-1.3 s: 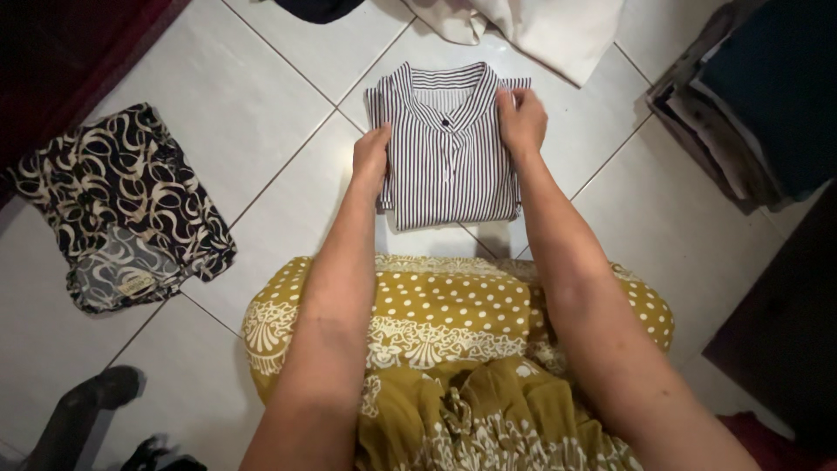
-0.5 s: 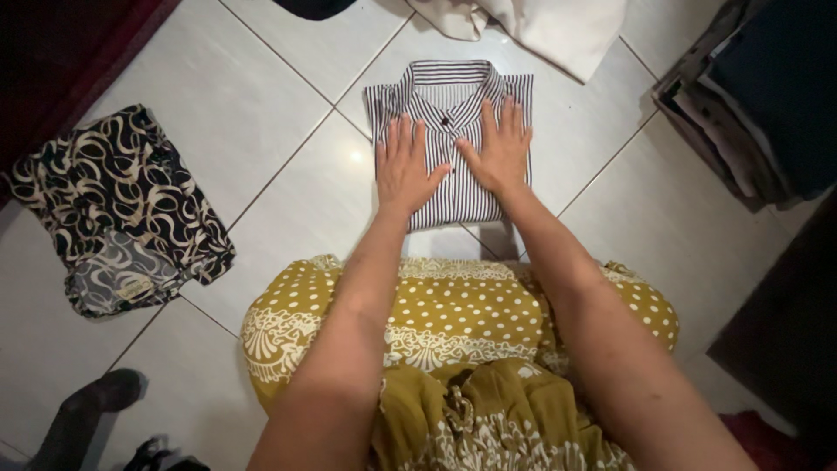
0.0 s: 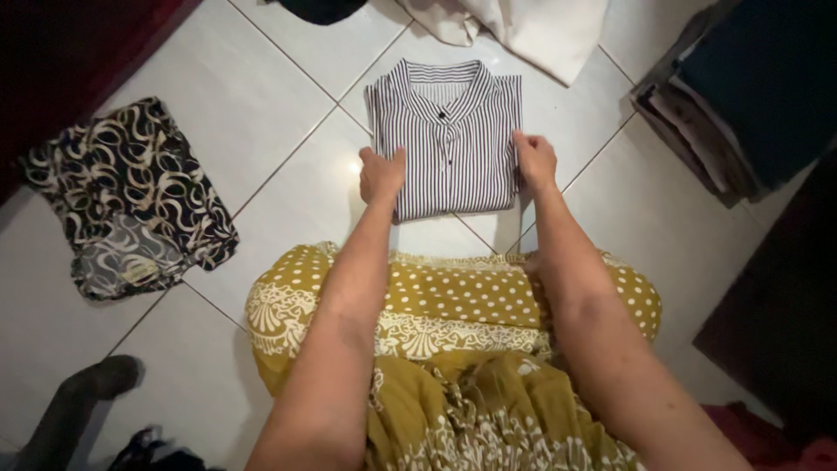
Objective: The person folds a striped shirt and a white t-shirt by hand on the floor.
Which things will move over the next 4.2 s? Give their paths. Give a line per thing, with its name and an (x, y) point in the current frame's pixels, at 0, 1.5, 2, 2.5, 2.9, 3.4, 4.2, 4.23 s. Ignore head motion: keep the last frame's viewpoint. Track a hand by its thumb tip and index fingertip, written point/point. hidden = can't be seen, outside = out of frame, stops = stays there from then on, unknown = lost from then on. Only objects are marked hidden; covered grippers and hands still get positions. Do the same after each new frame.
striped button-up shirt: (446, 141) (435, 144) (433, 133) (429, 139) (431, 136) (428, 141) stops
left hand: (401, 154)/(368, 157) (381, 206)/(382, 210) (364, 186)/(360, 192) (368, 181)/(369, 187) (353, 182)/(349, 180) (359, 185)/(370, 194) (369, 188)/(371, 188) (370, 189)/(372, 190)
right hand: (518, 135)/(525, 141) (490, 196)/(485, 202) (492, 190)/(487, 195) (479, 192)/(482, 199) (490, 186)/(489, 190) (487, 178)/(482, 186) (480, 180)/(477, 188) (480, 180)/(477, 189)

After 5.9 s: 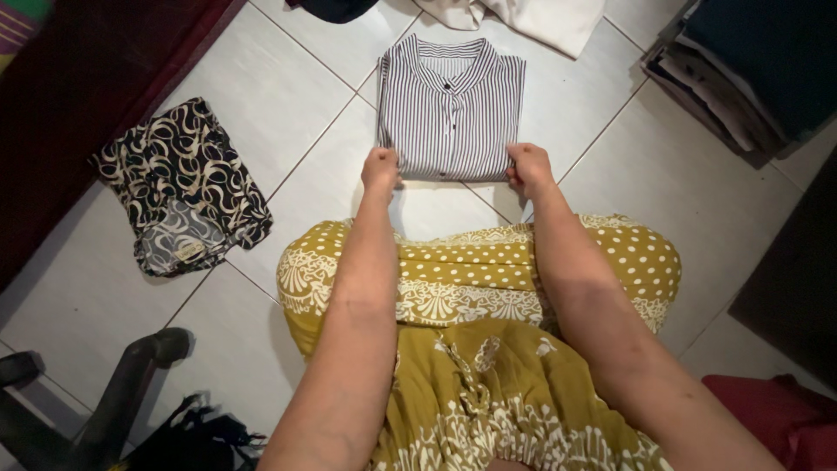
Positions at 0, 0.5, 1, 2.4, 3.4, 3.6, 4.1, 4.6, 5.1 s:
striped button-up shirt: (450, 111) (454, 114) (452, 113) (455, 118) (466, 121) stops
left hand: (392, 155)/(392, 161) (389, 152)/(391, 155) (390, 147)/(388, 157) (373, 133)/(365, 133) (410, 89)/(394, 86) (407, 78)/(402, 72) (390, 95)/(391, 96) (406, 95)/(411, 92) (406, 150)/(407, 153)
right hand: (511, 147)/(509, 154) (515, 151)/(514, 157) (512, 140)/(514, 152) (482, 120)/(495, 108) (528, 121)/(547, 111) stops

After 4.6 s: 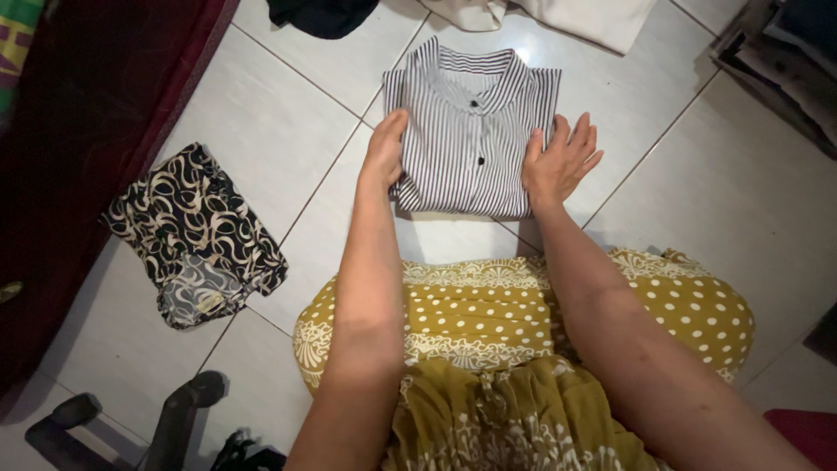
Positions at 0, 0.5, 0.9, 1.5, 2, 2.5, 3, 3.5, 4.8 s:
striped button-up shirt: (471, 133) (472, 137) (468, 134) (470, 137) (473, 135) (473, 131) (461, 141) (458, 177) (484, 129)
left hand: (403, 113)/(409, 107) (407, 174)/(409, 176) (390, 168)/(397, 171) (411, 148)/(411, 147) (421, 128)/(420, 110) (447, 145)/(445, 141) (421, 165)/(425, 155) (394, 247)/(395, 245) (470, 216)/(476, 186)
right hand: (536, 134)/(559, 120) (537, 133)/(560, 119) (537, 134)/(559, 120) (538, 134)/(562, 119) (537, 134)/(560, 120) (521, 113)/(562, 80) (522, 108)/(551, 49) (543, 270)/(528, 264) (523, 170)/(548, 155)

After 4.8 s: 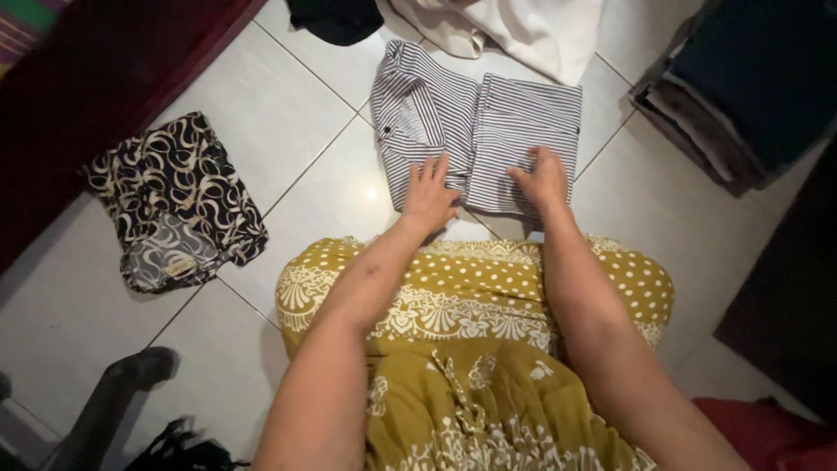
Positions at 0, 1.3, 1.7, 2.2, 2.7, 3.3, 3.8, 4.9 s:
striped button-up shirt: (475, 137) (457, 138) (454, 138) (456, 144) stops
left hand: (457, 212)/(465, 186) (387, 136)/(385, 141) (393, 74)/(388, 36) (394, 90)/(395, 87) (336, 102)/(326, 77) (373, 158)/(367, 159) (411, 138)/(409, 142) (460, 182)/(430, 125)
right hand: (505, 178)/(527, 169) (502, 198)/(533, 132) (501, 204)/(532, 138) (504, 204)/(536, 134) (505, 204)/(536, 137) (509, 202)/(541, 136) (505, 206)/(537, 137) (489, 172)/(521, 126)

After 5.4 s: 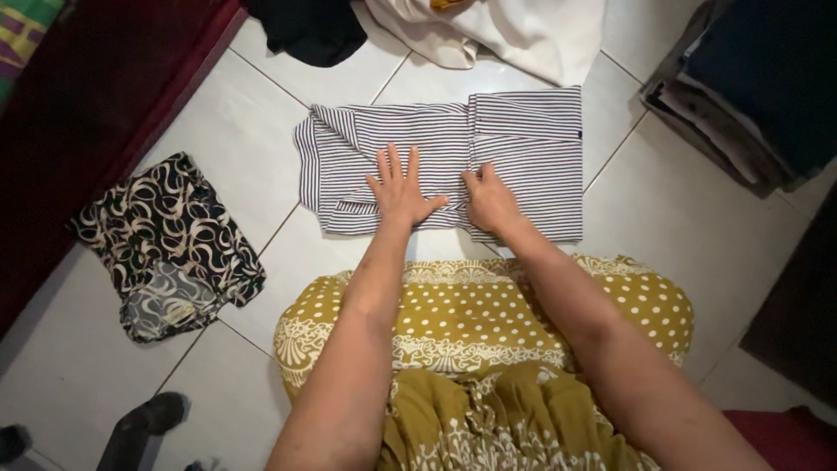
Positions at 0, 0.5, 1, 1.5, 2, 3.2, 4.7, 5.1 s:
striped button-up shirt: (442, 166) (440, 165) (501, 165) (454, 180) (444, 180) (442, 156) (150, 231) (169, 247)
left hand: (449, 202)/(411, 146) (436, 189)/(396, 145) (398, 138)/(411, 148) (408, 157)/(406, 174) (381, 170)/(373, 167) (402, 192)/(393, 194) (102, 299)/(97, 278) (162, 279)/(113, 286)
right hand: (479, 197)/(470, 169) (555, 168)/(591, 152) (575, 143)/(589, 114) (481, 172)/(494, 141) (484, 171)/(523, 145) (502, 184)/(510, 173) (225, 246)/(219, 234) (329, 247)/(327, 236)

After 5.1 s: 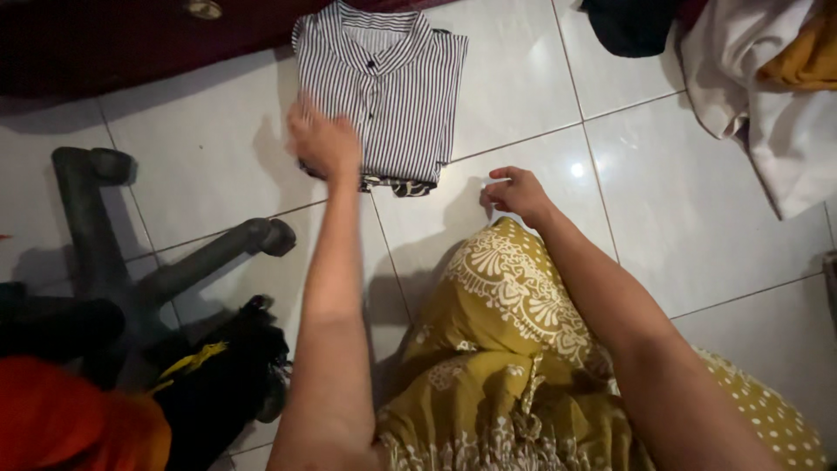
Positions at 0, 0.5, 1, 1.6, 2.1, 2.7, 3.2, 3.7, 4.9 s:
white t-shirt with black lettering: hidden hidden hidden outside outside outside (693, 183) (660, 175) (694, 221)
left hand: (341, 118)/(302, 96) (441, 145)/(415, 102) (461, 160)/(414, 109) (652, 134)/(616, 115) (690, 115)/(677, 106) (713, 132)/(664, 79) (678, 121)/(657, 93) (649, 96)/(636, 84) (606, 247)/(606, 209)
right hand: (492, 189)/(492, 178) (493, 204)/(493, 196) (499, 203)/(499, 196) (660, 124)/(644, 140) outside outside (785, 176)/(769, 176) (566, 205)/(578, 181) (699, 286)/(723, 271)

